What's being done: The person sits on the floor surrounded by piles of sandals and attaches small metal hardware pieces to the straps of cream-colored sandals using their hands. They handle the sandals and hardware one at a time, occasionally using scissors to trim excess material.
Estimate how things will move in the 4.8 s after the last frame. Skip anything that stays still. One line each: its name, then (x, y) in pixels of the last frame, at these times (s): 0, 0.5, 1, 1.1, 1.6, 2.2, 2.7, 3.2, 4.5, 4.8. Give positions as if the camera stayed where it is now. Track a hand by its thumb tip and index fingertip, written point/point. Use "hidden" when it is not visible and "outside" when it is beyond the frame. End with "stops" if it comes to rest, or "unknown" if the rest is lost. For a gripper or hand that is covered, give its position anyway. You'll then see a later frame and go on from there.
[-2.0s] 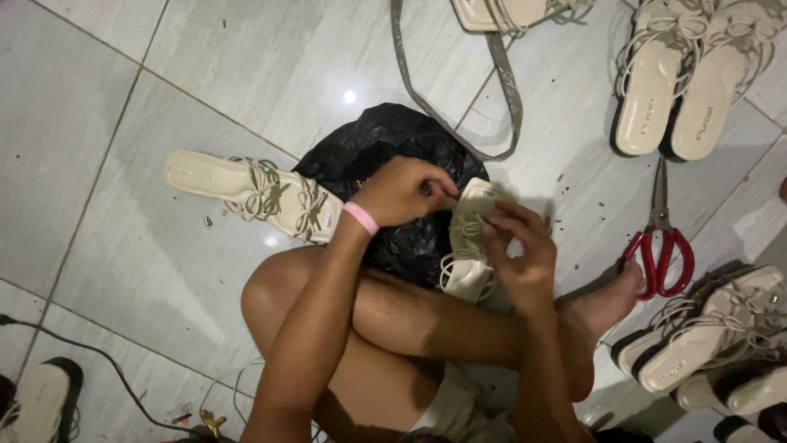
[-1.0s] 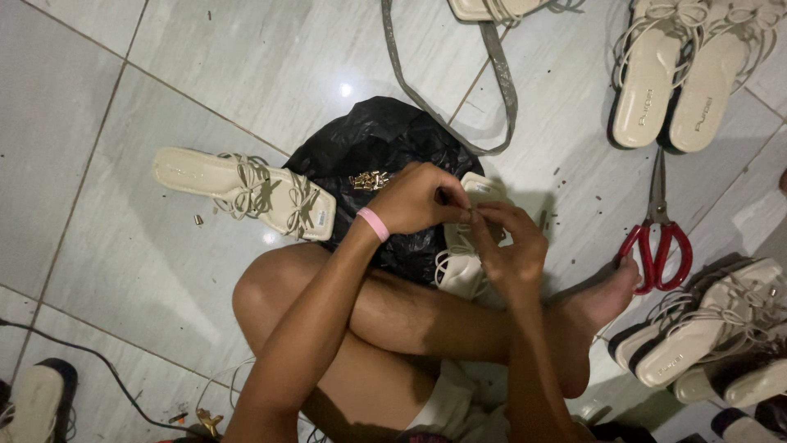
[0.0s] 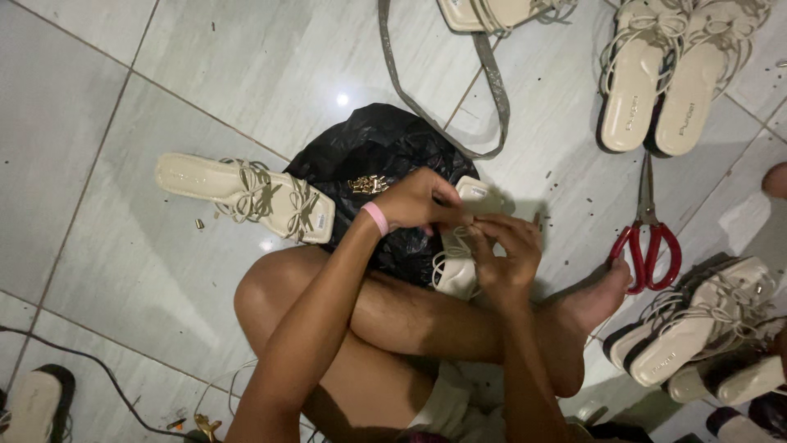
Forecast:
left hand: (467, 219)/(460, 220) (471, 223)/(462, 217) (466, 219)/(463, 221) (465, 220)/(463, 222) (460, 224)/(454, 226) (463, 227)/(459, 226) (459, 227)/(462, 224) (460, 230)/(460, 227) (459, 233)/(455, 232) (459, 232)/(454, 236)

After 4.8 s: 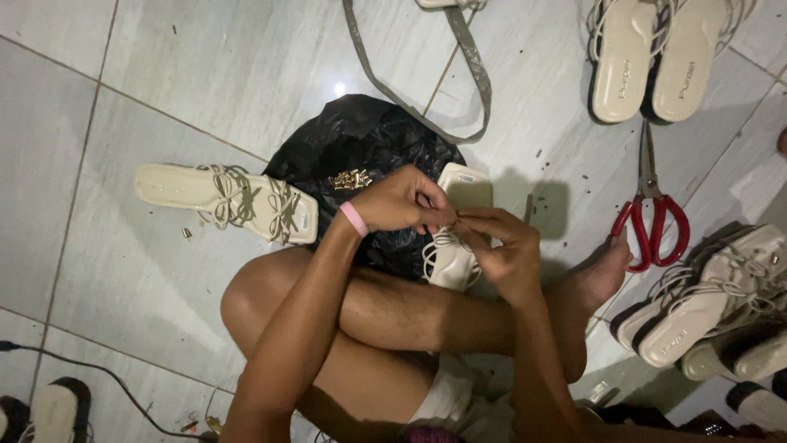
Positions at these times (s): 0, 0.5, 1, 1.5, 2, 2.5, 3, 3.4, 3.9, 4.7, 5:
left hand: (452, 220)/(447, 224) (450, 219)/(447, 220) (454, 220)/(451, 216) (451, 218)/(452, 214) (450, 216)/(451, 210) (359, 171)/(360, 165) (368, 185)/(365, 165) (361, 168)/(365, 167) (357, 174)/(357, 157) (361, 170)/(365, 157) (370, 171)/(369, 159)
right hand: (461, 228)/(459, 213) (460, 227)/(462, 214) (460, 227)/(460, 215) (462, 224)/(463, 211) (458, 223)/(463, 215) (463, 224)/(466, 218) (460, 222)/(463, 212) (456, 218)/(458, 211) (454, 215)/(455, 210) stops

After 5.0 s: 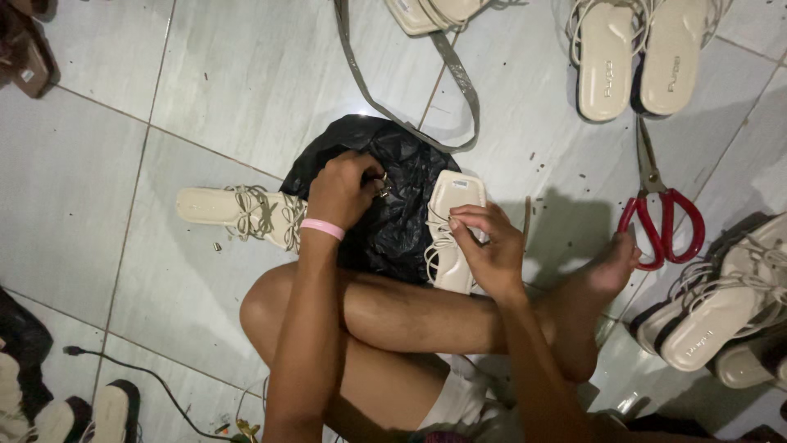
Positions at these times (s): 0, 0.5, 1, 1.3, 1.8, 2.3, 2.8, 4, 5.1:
small gold metal end cap: hidden (395, 174) (412, 180) (435, 200) (442, 213) (447, 216) (450, 217) (450, 221) (457, 220)
left hand: (379, 186)/(378, 174) (389, 178)/(387, 173) (409, 182)/(420, 164) (429, 196)/(434, 189) (443, 215)/(448, 205) (438, 214)/(439, 213) (437, 215)/(439, 216) (444, 218)/(425, 221) (450, 220)/(456, 213)

